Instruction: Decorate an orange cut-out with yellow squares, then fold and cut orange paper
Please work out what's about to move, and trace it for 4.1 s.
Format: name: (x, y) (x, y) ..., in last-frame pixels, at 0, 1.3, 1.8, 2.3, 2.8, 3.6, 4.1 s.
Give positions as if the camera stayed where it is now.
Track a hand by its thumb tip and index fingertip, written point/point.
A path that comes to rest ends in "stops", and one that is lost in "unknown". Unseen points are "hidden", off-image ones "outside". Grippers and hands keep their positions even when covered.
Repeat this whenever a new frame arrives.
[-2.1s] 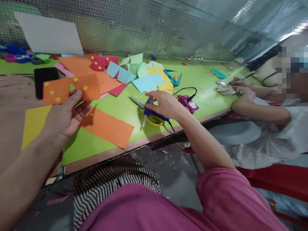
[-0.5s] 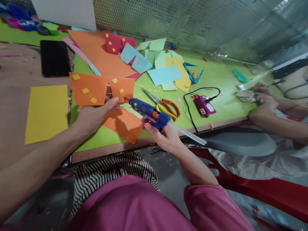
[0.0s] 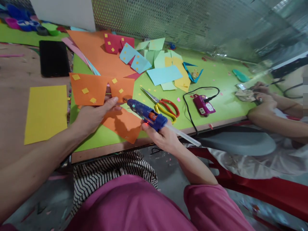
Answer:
orange cut-out with yellow squares: (103, 90) (103, 90) (99, 88) (63, 61) (77, 71) (87, 78) (91, 81)
blue hot glue gun: (148, 115) (148, 116) (164, 108) (171, 108) (172, 104) stops
left hand: (119, 97)/(113, 98) (118, 98)/(113, 97) (116, 95)/(106, 90) (91, 71)/(79, 68) (100, 78)/(86, 75) (105, 85)/(98, 82) (108, 87)/(104, 85)
right hand: (140, 122)/(145, 127) (140, 123)/(146, 127) (159, 116)/(163, 110) (170, 102)/(169, 98) (141, 93)/(140, 92) (117, 84)/(119, 87) (116, 87)/(116, 85)

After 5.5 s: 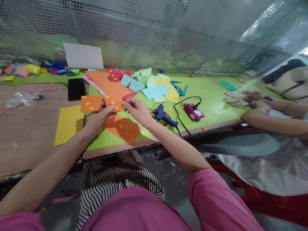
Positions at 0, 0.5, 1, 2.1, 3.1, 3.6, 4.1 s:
left hand: (115, 106)/(114, 99) (114, 103)/(111, 100) (115, 105)/(110, 103) (118, 106)/(112, 106) (118, 105)/(114, 104) unknown
right hand: (121, 102)/(125, 108) (121, 110)/(116, 106) (124, 111)/(117, 113) (120, 107)/(120, 108) stops

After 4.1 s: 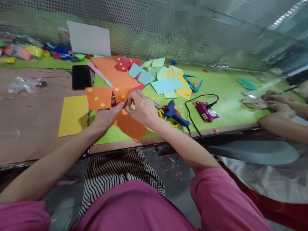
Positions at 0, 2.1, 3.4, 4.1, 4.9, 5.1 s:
orange cut-out with yellow squares: (110, 98) (159, 81) stops
large orange paper sheet: (113, 73) (113, 73) (111, 66) (115, 45) (110, 140) (101, 131)
right hand: (128, 102)/(129, 102) (166, 81)/(168, 82) (119, 88)/(122, 84) (121, 64)/(123, 72) (148, 139)/(136, 135) (143, 136)/(134, 134)

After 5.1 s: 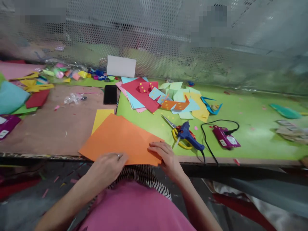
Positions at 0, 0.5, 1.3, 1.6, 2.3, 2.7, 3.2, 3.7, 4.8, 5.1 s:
large orange paper sheet: (123, 141) (126, 131) (125, 133) (125, 132) (125, 132) (121, 131) (121, 130) (116, 128) (126, 129) (125, 130)
left hand: (119, 157)/(125, 158) (118, 138)/(111, 144) (111, 136)/(104, 142) (111, 135)/(104, 141) (113, 135)/(123, 132) (136, 142)/(129, 127) (136, 141)/(132, 127) (137, 141)/(132, 123) (135, 148)/(129, 124) (138, 148)/(131, 124)
right hand: (156, 152)/(148, 149) (151, 148)/(152, 140) (153, 149)/(153, 145) (153, 149)/(152, 147) (153, 150)/(152, 150) (153, 150)/(153, 149) (155, 150)/(154, 149) (154, 150)/(152, 147) (151, 160)/(152, 157) (143, 163)/(143, 152)

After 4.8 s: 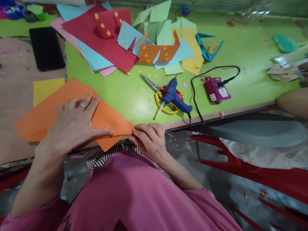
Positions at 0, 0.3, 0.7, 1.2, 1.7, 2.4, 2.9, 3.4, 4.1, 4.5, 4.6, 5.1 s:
large orange paper sheet: (72, 112) (71, 114) (70, 112) (68, 114) (63, 111) (63, 115) (44, 77) (34, 120) (92, 134) (95, 132) (96, 133) (99, 137)
left hand: (110, 128)/(96, 99) (114, 126)/(98, 98) (114, 127)/(98, 99) (110, 131)/(98, 101) (107, 127)/(103, 103) (109, 129)/(101, 102) (34, 80)/(62, 85) unknown
right hand: (131, 137)/(131, 132) (121, 143)/(120, 131) (123, 143)/(116, 138) (124, 137)/(121, 135) (114, 126)/(108, 120) (119, 127)/(119, 128) (109, 60)/(115, 74) unknown

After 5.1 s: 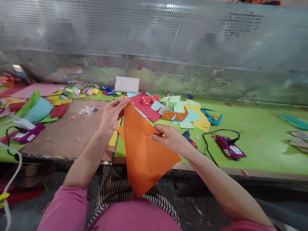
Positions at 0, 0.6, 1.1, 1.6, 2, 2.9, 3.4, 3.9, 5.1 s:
large orange paper sheet: (143, 150) (144, 150) (144, 151) (143, 152) (141, 146) (141, 146) (142, 153) (144, 153) (153, 156)
left hand: (131, 98)/(127, 102) (134, 105)/(133, 108) (142, 113)/(138, 113) (138, 109)/(134, 114) (139, 115)/(134, 114) (138, 115)/(132, 113) (126, 103)/(120, 107) (139, 114)/(136, 116) (149, 128)/(144, 138)
right hand: (149, 134)/(162, 135) (149, 137)/(162, 137) (146, 130)/(160, 137) (147, 134)/(160, 140) (146, 138)/(163, 140) (148, 138)/(166, 142) (150, 140)/(166, 146) (150, 141)/(163, 147) (146, 107)/(154, 115)

